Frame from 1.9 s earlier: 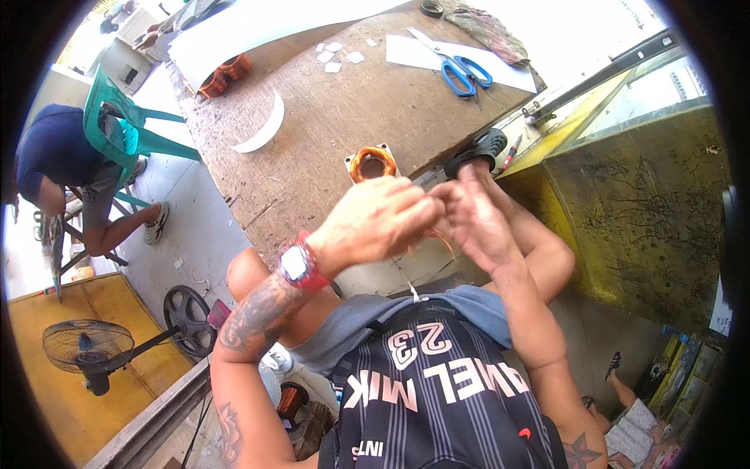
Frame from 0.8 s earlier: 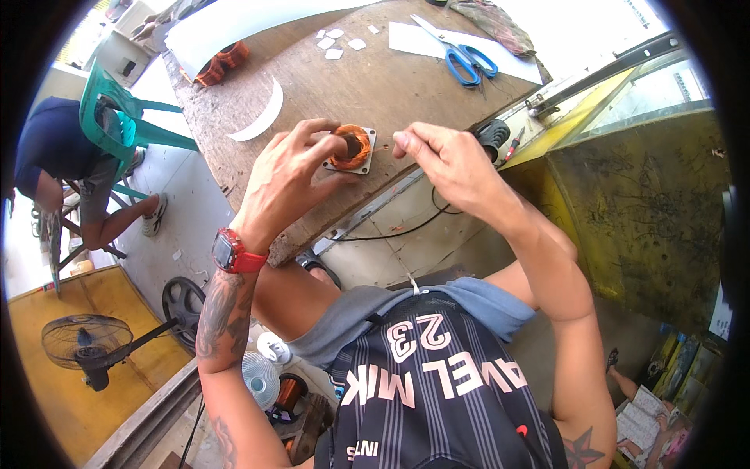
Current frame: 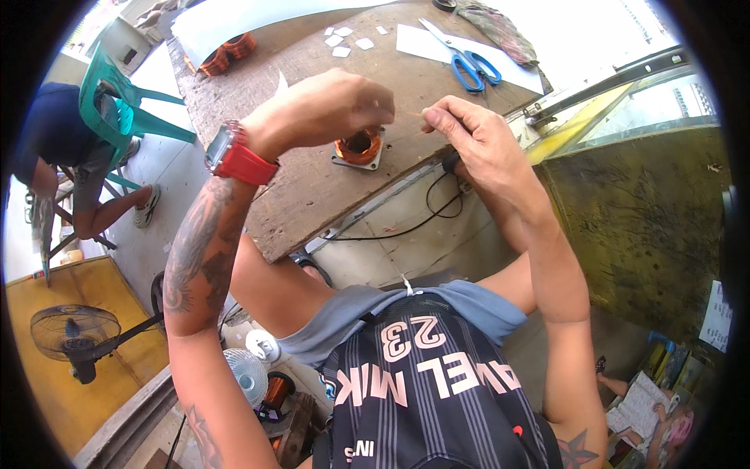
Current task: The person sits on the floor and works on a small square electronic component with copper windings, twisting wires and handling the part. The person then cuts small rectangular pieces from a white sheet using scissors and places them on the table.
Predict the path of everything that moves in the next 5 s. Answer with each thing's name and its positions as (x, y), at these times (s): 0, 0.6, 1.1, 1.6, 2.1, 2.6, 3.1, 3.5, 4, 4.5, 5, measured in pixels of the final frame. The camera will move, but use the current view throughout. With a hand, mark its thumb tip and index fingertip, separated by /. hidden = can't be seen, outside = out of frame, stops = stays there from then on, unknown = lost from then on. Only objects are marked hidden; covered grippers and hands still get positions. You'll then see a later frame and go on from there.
left hand: (381, 120)/(379, 112) (349, 180)/(359, 144) (375, 161)/(359, 152) (375, 171)/(365, 172) (375, 188)/(371, 189) (370, 210)/(367, 211) (363, 205)/(360, 204) (260, 152)/(268, 136) (374, 192)/(384, 195) (383, 250)/(386, 235) (383, 255)/(381, 246)
right hand: (433, 114)/(438, 110) (391, 170)/(400, 165) (405, 166)/(399, 171) (397, 192)/(389, 198) (409, 189)/(403, 193) (401, 196)/(389, 198) (385, 229)/(380, 232) (457, 149)/(445, 148) (398, 234)/(408, 210) (372, 211)/(364, 204) (384, 204)/(371, 205)

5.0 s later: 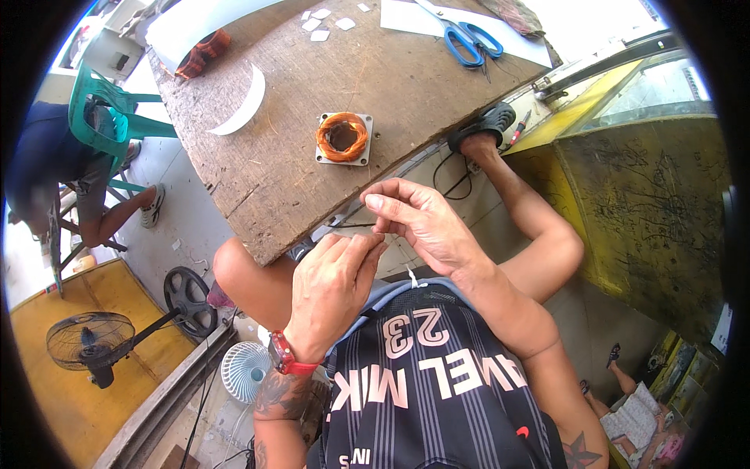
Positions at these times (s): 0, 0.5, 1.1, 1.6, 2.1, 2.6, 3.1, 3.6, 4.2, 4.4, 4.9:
left hand: (377, 253)/(375, 244) (387, 193)/(365, 186) (361, 225)/(355, 228) (362, 181)/(363, 178) (353, 202)/(349, 189) (350, 203)/(344, 194) (356, 214)/(355, 206) (366, 228)/(366, 221) (350, 191)/(351, 180) (353, 212)/(355, 203) (364, 229)/(366, 219)
right hand: (374, 199)/(363, 200) (370, 208)/(373, 197) (385, 187)/(375, 190) (382, 195)/(382, 178) (377, 185)/(365, 182) (374, 200)/(370, 187) (373, 206)/(365, 192) (368, 202)/(361, 194) (381, 214)/(369, 191) (377, 212)/(370, 186) (368, 209)/(366, 202)

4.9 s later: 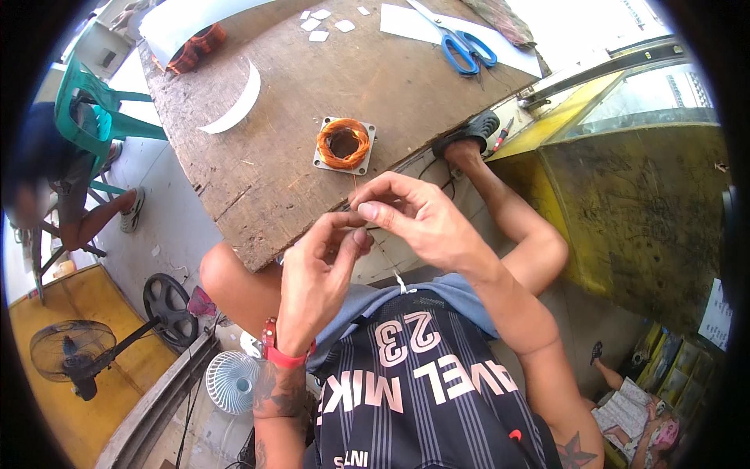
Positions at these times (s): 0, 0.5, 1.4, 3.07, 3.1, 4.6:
left hand: (359, 233)/(359, 223) (340, 215)/(340, 206) (342, 213)/(344, 203) (360, 91)/(354, 100) (358, 87)/(353, 98) (261, 206)/(258, 198)
right hand: (364, 212)/(361, 206) (363, 224)/(359, 203) (379, 205)/(377, 192) (470, 64)/(455, 64) (474, 70)/(459, 69) (377, 175)/(345, 182)

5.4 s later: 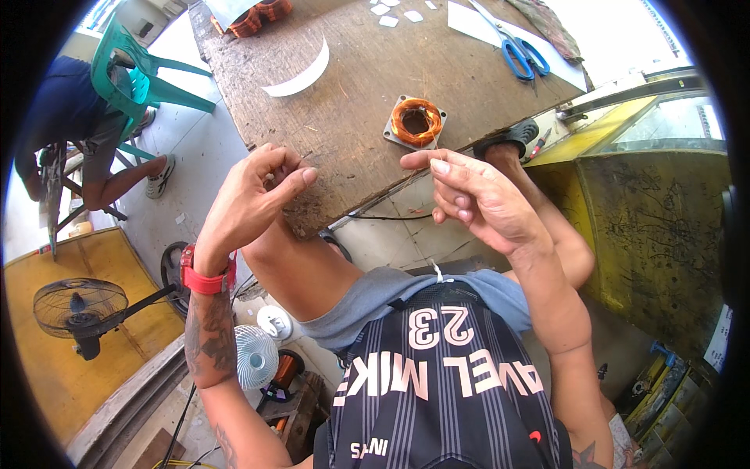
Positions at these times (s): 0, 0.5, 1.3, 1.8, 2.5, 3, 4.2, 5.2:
left hand: (311, 175)/(294, 178) (402, 249)/(392, 243) (367, 215)/(356, 201) (402, 165)/(398, 142) (425, 177)/(418, 169) (430, 214)/(428, 198) (402, 181)/(398, 168) (417, 208)/(415, 194)
right hand: (434, 162)/(406, 165) (401, 181)/(390, 191) (423, 171)/(413, 177) (424, 192)/(419, 185) (432, 198)/(435, 184) (431, 190)/(422, 179) (445, 193)/(445, 182) (439, 196)/(431, 190)

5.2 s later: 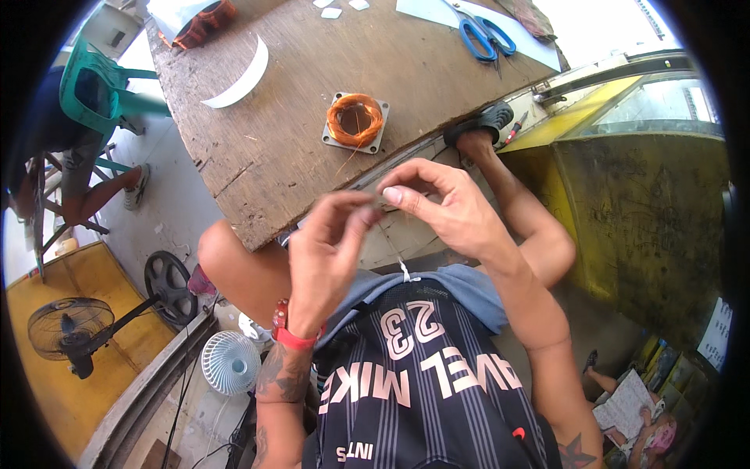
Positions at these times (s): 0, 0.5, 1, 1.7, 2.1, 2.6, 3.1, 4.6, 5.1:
left hand: (367, 210)/(366, 195) (383, 222)/(382, 207) (371, 214)/(370, 197) (344, 197)/(343, 182) (353, 185)/(353, 171) (312, 268)/(312, 248) (358, 225)/(368, 201) (397, 44)/(361, 28) (389, 251)/(385, 238)
right hand: (388, 196)/(381, 190) (384, 203)/(378, 199) (391, 206)/(385, 190) (398, 198)/(396, 173) (396, 201)/(393, 185) (385, 90)/(387, 97) (410, 10)/(394, 26) (431, 263)/(440, 247) (417, 153)/(368, 175)

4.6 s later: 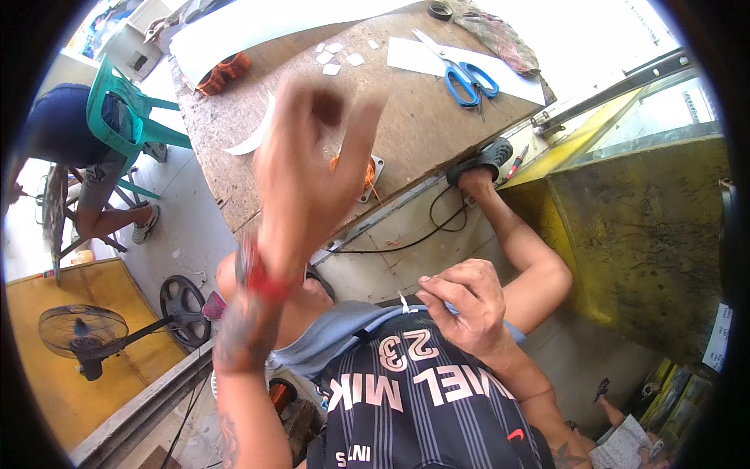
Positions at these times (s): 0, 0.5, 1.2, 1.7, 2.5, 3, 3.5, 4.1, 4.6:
left hand: (378, 108)/(350, 94) (382, 285)/(381, 273) (318, 207)/(312, 201) (365, 291)/(363, 277) (372, 211)/(355, 203) (368, 244)/(363, 230) (359, 221)/(357, 210) (370, 234)/(367, 227) (361, 231)/(361, 221)
right hand: (418, 295)/(423, 281) (402, 199)/(363, 219) (369, 204)/(353, 216) (362, 209)/(354, 215) (369, 237)/(369, 234) (378, 236)/(373, 224) (386, 216)/(380, 208) (391, 233)/(390, 216) (398, 223)/(398, 195)

